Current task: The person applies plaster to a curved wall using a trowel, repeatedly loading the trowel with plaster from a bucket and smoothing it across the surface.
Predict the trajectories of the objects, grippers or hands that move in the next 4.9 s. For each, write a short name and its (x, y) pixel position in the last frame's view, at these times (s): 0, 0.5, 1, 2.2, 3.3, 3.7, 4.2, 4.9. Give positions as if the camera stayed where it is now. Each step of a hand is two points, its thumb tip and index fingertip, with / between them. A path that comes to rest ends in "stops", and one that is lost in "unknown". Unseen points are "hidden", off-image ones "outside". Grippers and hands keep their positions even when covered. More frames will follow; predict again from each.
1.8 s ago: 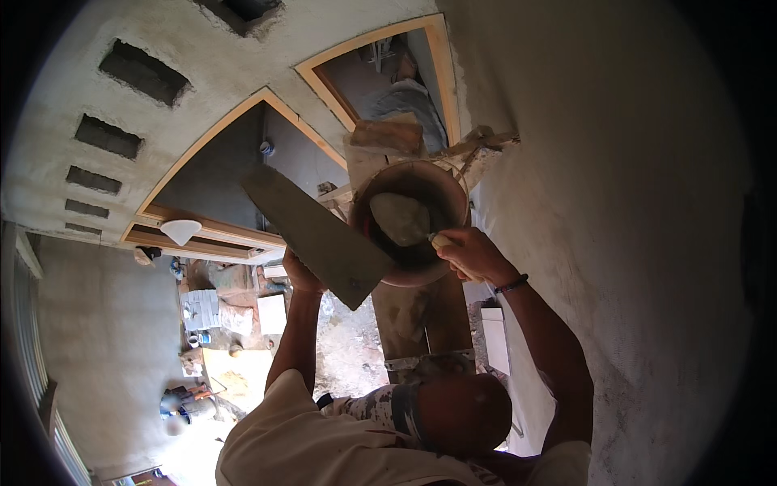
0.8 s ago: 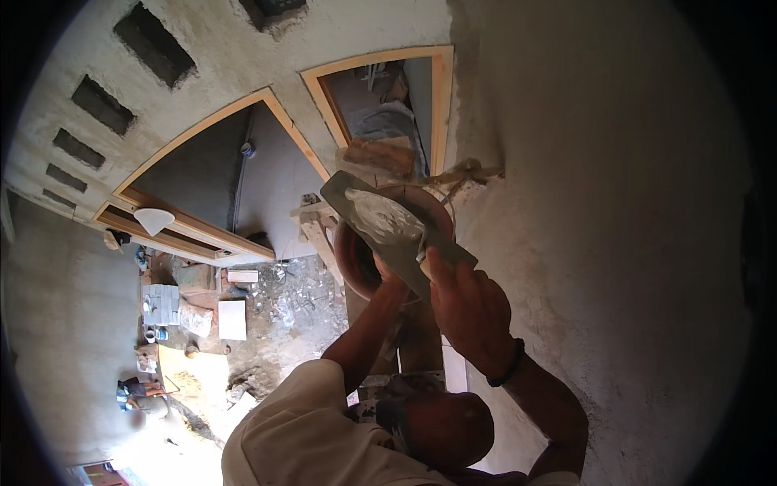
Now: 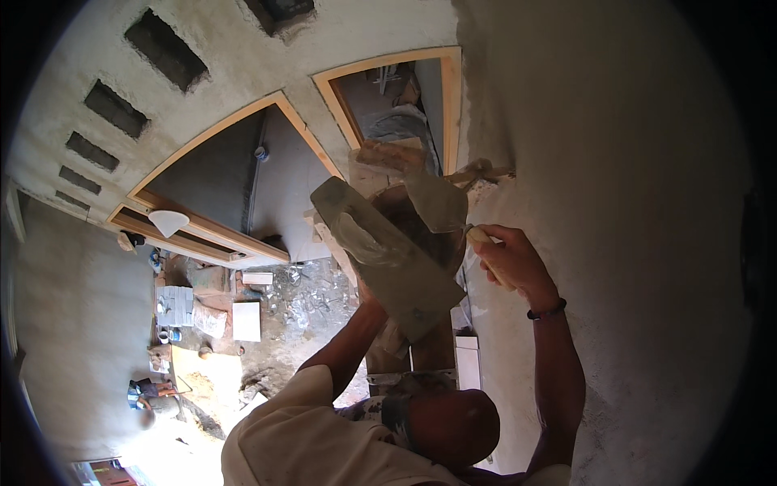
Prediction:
long rectangular plastering trowel: (386, 258) (451, 266) (536, 365) (653, 463) hidden hidden hidden hidden
small wooden-handled scoop trowel: (447, 211) (443, 238) (439, 262) stops
left hand: (362, 254)/(379, 236) (429, 262)/(457, 251) (528, 352)/(545, 358) (652, 454)/(644, 472) unknown
right hand: (474, 247)/(470, 242) (495, 308)/(494, 293) (521, 422)/(531, 414) outside unknown

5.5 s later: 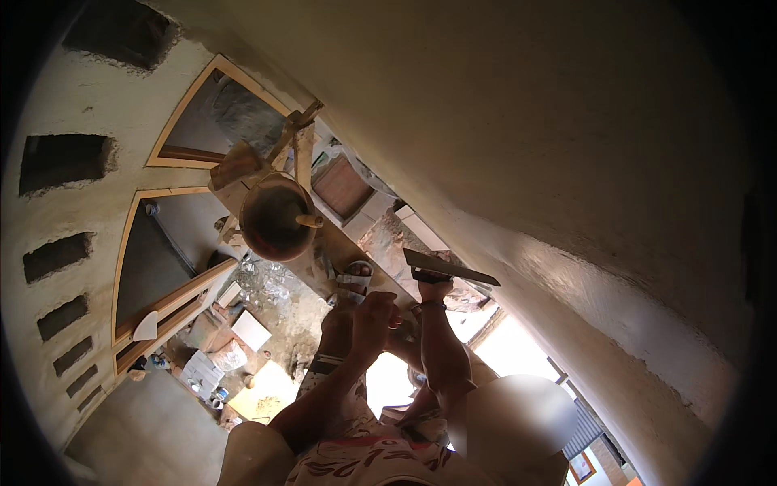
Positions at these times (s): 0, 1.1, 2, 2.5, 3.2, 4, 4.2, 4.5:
long rectangular plastering trowel: (447, 269) (516, 249) hidden hidden hidden hidden hidden hidden
left hand: (386, 302)/(395, 299) (331, 260)/(341, 255) (273, 152)/(297, 153) (217, 105)/(255, 86) (388, 130)/(406, 127) (478, 250)/(476, 245) (454, 270)/(458, 266) (403, 293)/(414, 287)
right hand: (451, 266)/(447, 265) (517, 249)/(509, 260) unknown

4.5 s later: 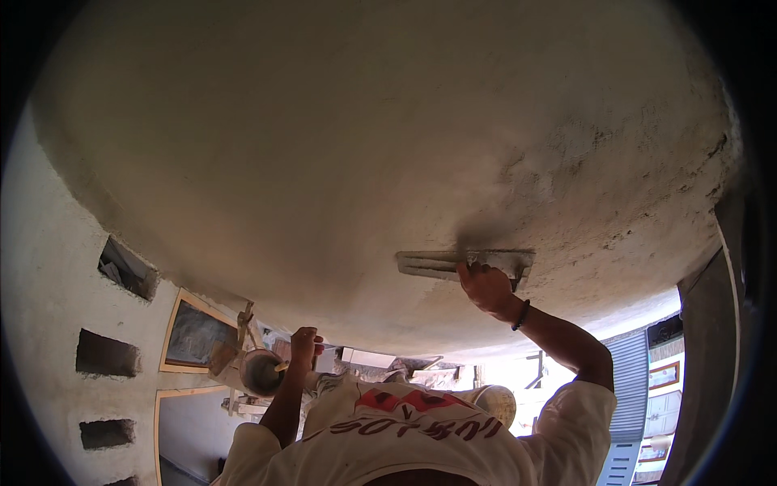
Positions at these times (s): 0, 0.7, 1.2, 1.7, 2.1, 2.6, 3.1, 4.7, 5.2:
long rectangular plastering trowel: (465, 265) (379, 129) (399, 248) (455, 203) (356, 285) (359, 324) (392, 290) hidden (377, 323)
left hand: (311, 332)/(315, 331) (311, 327)/(315, 326) (283, 356)/(287, 353) (259, 265)/(259, 256) (284, 322)/(288, 317) (280, 358)/(285, 356) (275, 350)/(279, 345) (305, 339)/(312, 337) (296, 341)/(302, 332)
right hand: (468, 277)/(467, 264) (388, 147)/(378, 113) (413, 266)/(404, 242) (461, 216)/(466, 189) (369, 298)/(364, 286) (363, 329)/(359, 320) (384, 298)/(383, 288) unknown

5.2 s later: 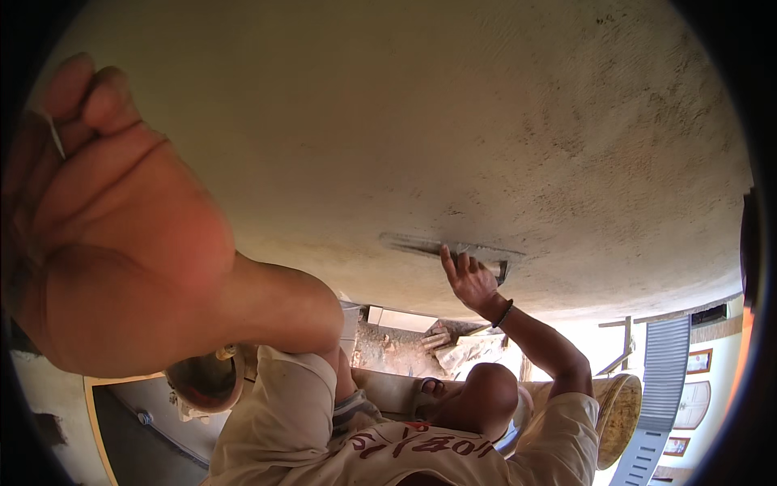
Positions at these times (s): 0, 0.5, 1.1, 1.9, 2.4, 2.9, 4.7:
long rectangular plastering trowel: (452, 250) hidden (432, 248) hidden (376, 166) hidden hidden

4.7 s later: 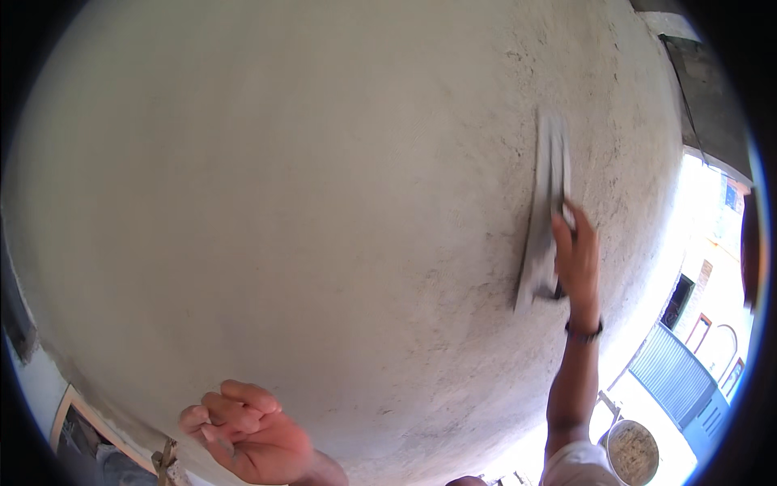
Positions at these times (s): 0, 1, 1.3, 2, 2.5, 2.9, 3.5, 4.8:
long rectangular plastering trowel: (546, 209) (223, 422) (163, 480) hidden hidden outside outside outside
left hand: (206, 429)/(208, 411) outside/(237, 472) outside unknown
right hand: (559, 216)/(564, 205) (254, 446)/(242, 422) outside outside outside outside outside outside

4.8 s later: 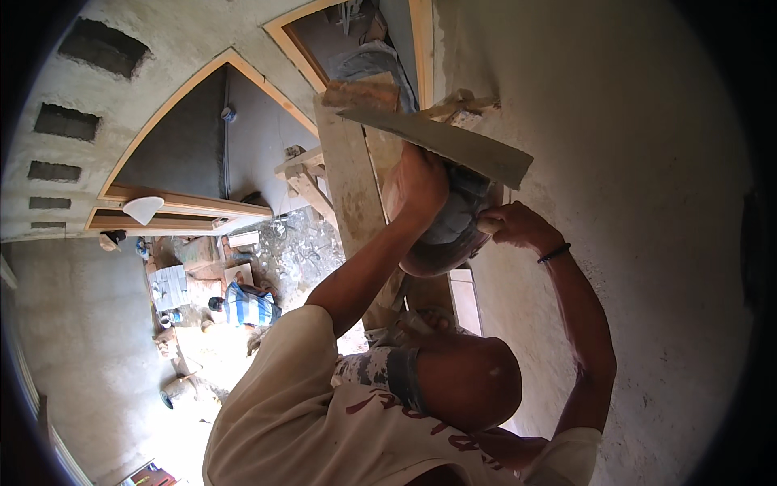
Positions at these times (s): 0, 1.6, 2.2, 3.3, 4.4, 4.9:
long rectangular plastering trowel: (439, 143) (309, 208) (399, 184) (353, 210) (539, 267) (558, 263)
small wooden-handled scoop trowel: (461, 219) (417, 179) (405, 163) (426, 181) (412, 210) (412, 210)
round reddish plaster bucket: (441, 213) (394, 191) stops
left hand: (428, 142)/(425, 134) (324, 214)/(314, 206) (416, 197)/(397, 181) (347, 221)/(350, 201) (544, 290)/(545, 274) (562, 274)/(563, 257)
right hand: (498, 239)/(482, 218) (472, 224)/(461, 198) (476, 239)/(461, 191) (468, 218)/(460, 197) (548, 404)/(559, 388) (530, 444)/(542, 431)

